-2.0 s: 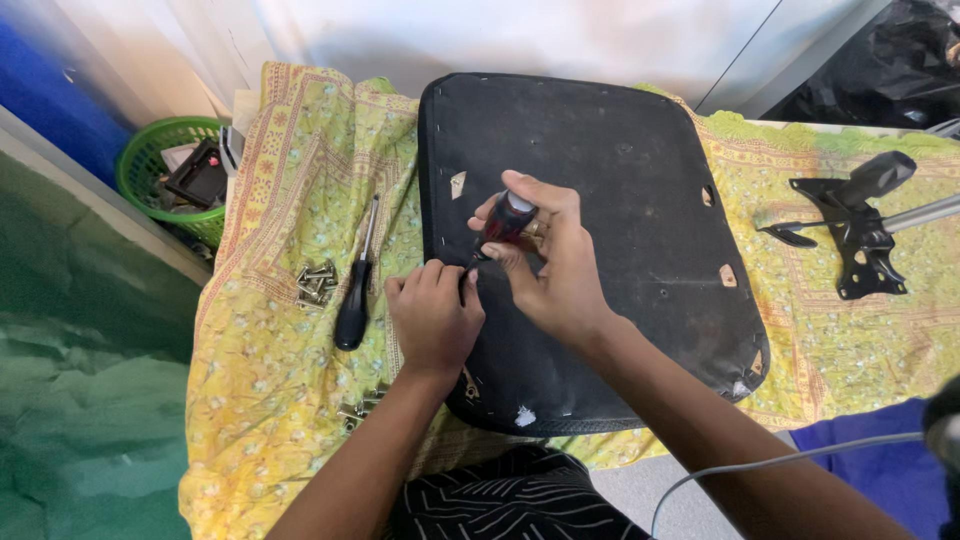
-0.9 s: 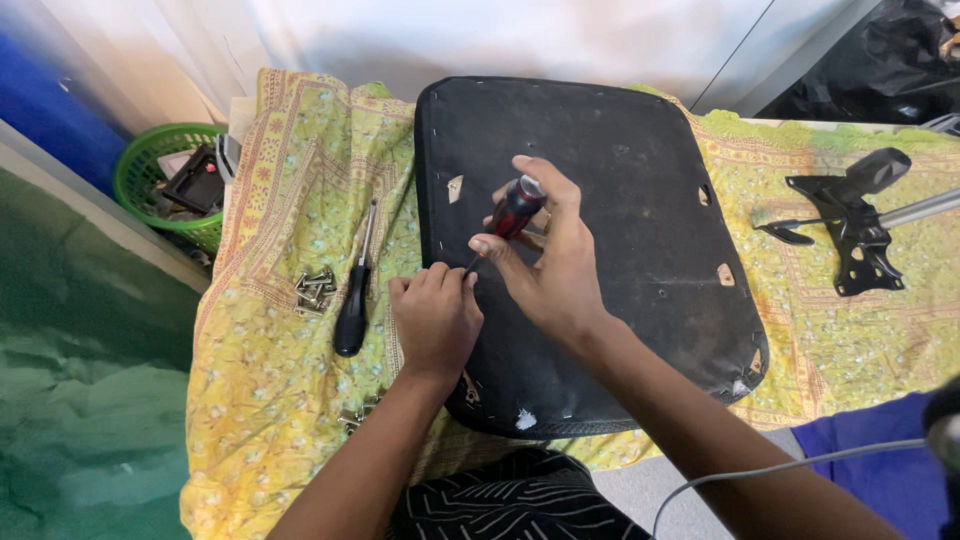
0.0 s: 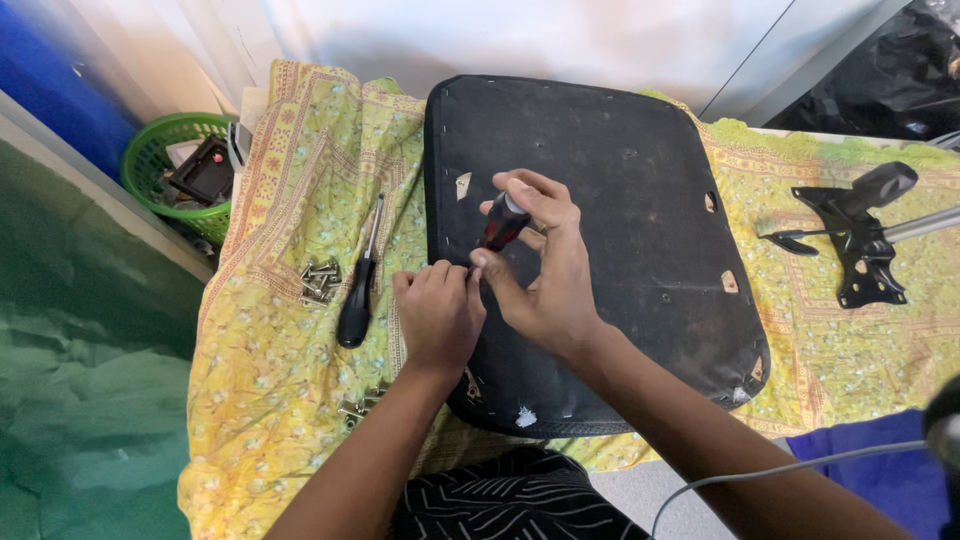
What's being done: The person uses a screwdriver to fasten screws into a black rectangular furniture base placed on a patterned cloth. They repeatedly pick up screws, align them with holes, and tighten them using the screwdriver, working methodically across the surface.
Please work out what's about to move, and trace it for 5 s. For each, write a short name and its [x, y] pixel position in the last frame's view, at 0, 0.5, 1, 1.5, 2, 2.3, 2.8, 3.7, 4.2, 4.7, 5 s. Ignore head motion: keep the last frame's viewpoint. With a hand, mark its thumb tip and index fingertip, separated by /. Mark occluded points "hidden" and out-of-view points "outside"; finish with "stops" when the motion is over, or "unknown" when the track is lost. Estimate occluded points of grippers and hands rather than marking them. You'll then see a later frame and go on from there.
red and black screwdriver: [501, 226] [492, 233] [518, 230] [538, 219] [550, 242] [545, 231] [539, 222] stops
left hand: [476, 273]/[466, 283] [475, 273]/[466, 276] [479, 275]/[466, 277] [478, 274]/[466, 272] [464, 278]/[461, 263] [466, 280]/[456, 259] [385, 275]/[379, 265] [324, 264]/[315, 260] [400, 262]/[387, 237] [499, 317]/[498, 282] [365, 283]/[360, 272]
right hand: [483, 263]/[518, 201] [482, 250]/[493, 194] [498, 244]/[538, 188] [519, 225]/[579, 166] [542, 230]/[577, 186] [532, 232]/[560, 186] [468, 269]/[471, 231] [507, 306]/[523, 272] [508, 301]/[511, 279] [510, 315]/[505, 301] [519, 334]/[518, 315]

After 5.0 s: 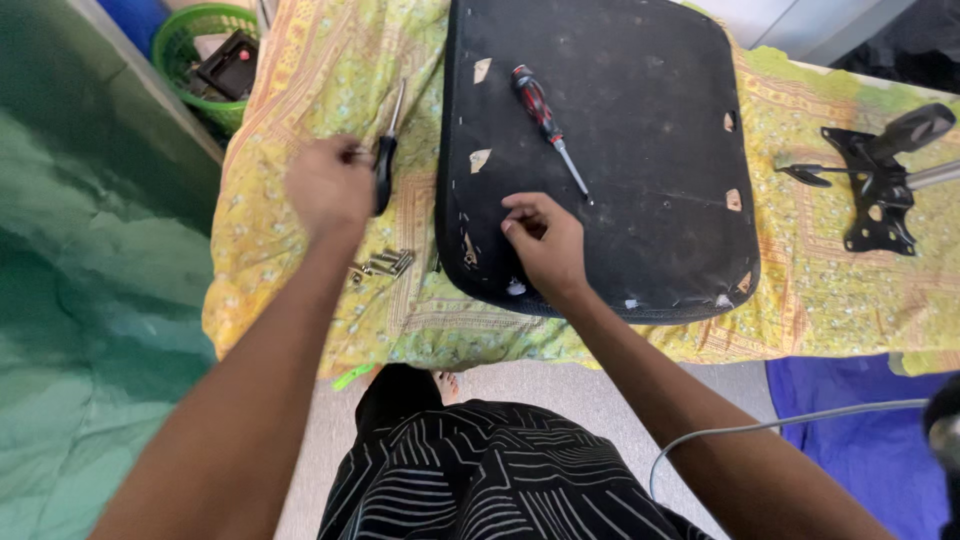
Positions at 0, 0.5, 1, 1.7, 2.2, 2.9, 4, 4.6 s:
small metal screw: hidden hidden hidden hidden hidden hidden [497, 223] [469, 251]
left hand: [361, 152]/[357, 141] [329, 137]/[315, 134] [331, 115]/[323, 113] [488, 241]/[502, 231] [492, 247]/[495, 230] [308, 149]/[310, 139] [489, 220]/[476, 218] [455, 256]/[461, 236]
right hand: [504, 222]/[505, 203] [494, 230]/[493, 210] [487, 228]/[486, 204] [490, 249]/[483, 227] [498, 249]/[490, 230] [492, 238]/[490, 223] [479, 240]/[483, 206] [480, 257]/[474, 237]

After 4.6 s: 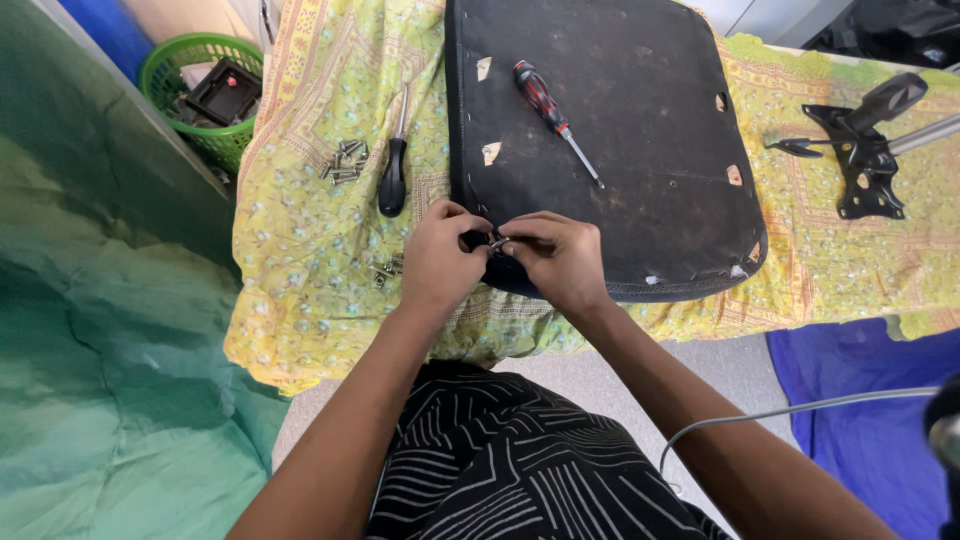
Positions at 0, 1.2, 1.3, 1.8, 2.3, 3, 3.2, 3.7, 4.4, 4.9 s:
red and black screwdriver: [552, 116] [552, 116] [552, 116] [552, 116] [558, 151] [572, 136] [596, 137] [580, 160] [566, 180] [578, 176]
left hand: [484, 250]/[488, 230] [489, 245]/[490, 222] [501, 251]/[485, 223] [503, 255]/[515, 243] [502, 256]/[508, 238] [503, 254]/[504, 243] [517, 244]/[498, 236] [519, 245]/[510, 236] [516, 244]/[506, 234] [517, 247]/[511, 240]
right hand: [509, 248]/[503, 229] [484, 232]/[519, 246] [483, 232]/[527, 251] [577, 172]/[596, 150] [549, 176]/[582, 163] [570, 139]/[615, 75] [596, 144]/[665, 68] [569, 176]/[639, 95] [552, 195]/[618, 121] [551, 189]/[626, 125]

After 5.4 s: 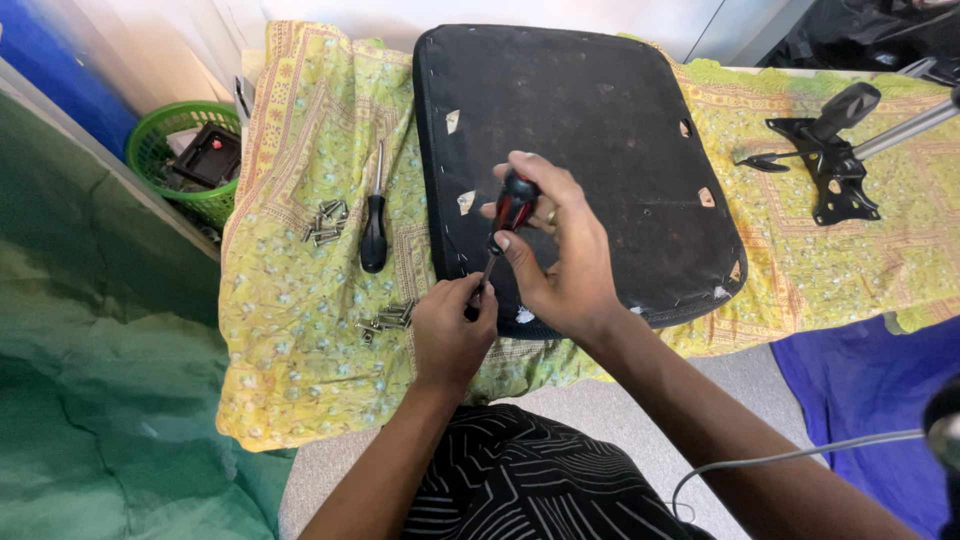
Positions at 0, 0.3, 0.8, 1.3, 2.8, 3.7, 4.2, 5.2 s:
red and black screwdriver: [509, 219] [510, 224] [511, 230] [516, 242] [509, 247] [524, 247] [523, 241] [518, 241]
left hand: [491, 286]/[483, 276] [493, 284]/[484, 280] [494, 290]/[482, 290] [493, 295]/[477, 288] [488, 300]/[481, 288] [490, 292]/[483, 290] stops
right hand: [499, 238]/[517, 165] [476, 237]/[527, 168] [475, 245]/[522, 183] [481, 247]/[531, 190] [484, 263]/[526, 205] [494, 261]/[552, 202] [486, 262]/[549, 202] [500, 258]/[536, 194]

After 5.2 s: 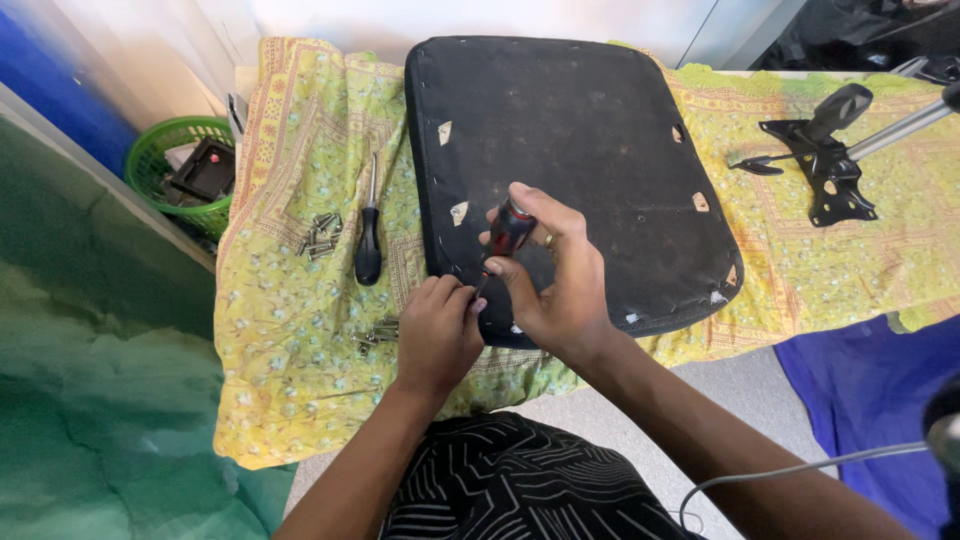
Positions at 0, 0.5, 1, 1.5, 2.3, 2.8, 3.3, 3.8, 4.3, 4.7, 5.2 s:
red and black screwdriver: [504, 241] [499, 230] [492, 235] [488, 238] [498, 243] [498, 258] [499, 250] [499, 258] stops
right hand: [487, 259]/[519, 194] [486, 252]/[518, 184] [484, 256]/[506, 193] [480, 265]/[504, 197] [477, 259]/[510, 199] [485, 269]/[503, 222] [487, 269]/[499, 215] [481, 275]/[507, 223] [482, 279]/[510, 232] [471, 275]/[520, 229] [473, 274]/[520, 223]

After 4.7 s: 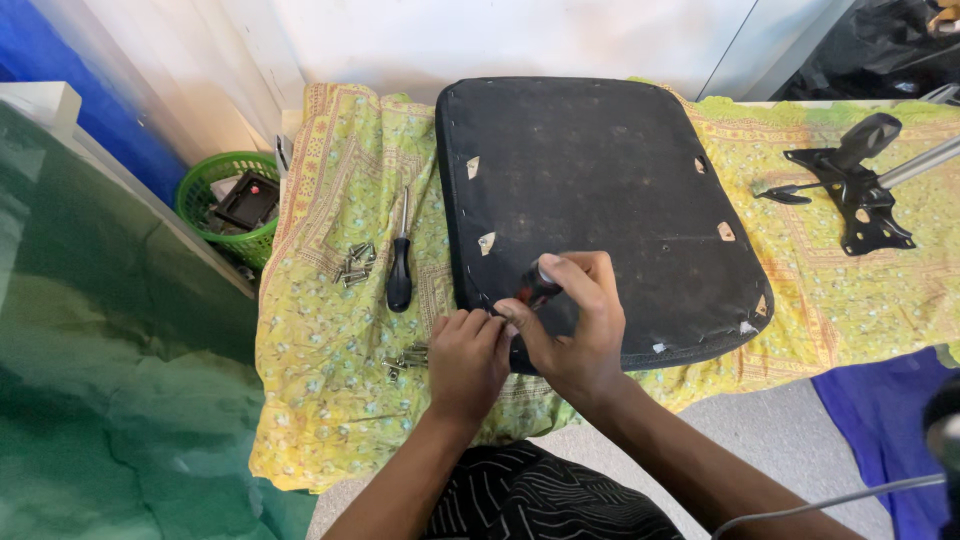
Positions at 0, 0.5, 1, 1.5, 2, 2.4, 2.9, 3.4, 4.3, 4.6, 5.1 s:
red and black screwdriver: [533, 289] [531, 290] [534, 285] [529, 288] [514, 283] [537, 287] [528, 281] [517, 278] [528, 283] [533, 276] [516, 286]
right hand: [501, 301]/[549, 258] [502, 300]/[549, 252] [515, 299]/[547, 240] [517, 308]/[530, 249] [505, 309]/[528, 264] [501, 299]/[554, 248] [498, 290]/[540, 236] [503, 297]/[532, 244] [498, 299]/[545, 248] [508, 292]/[555, 244] [502, 303]/[526, 258]

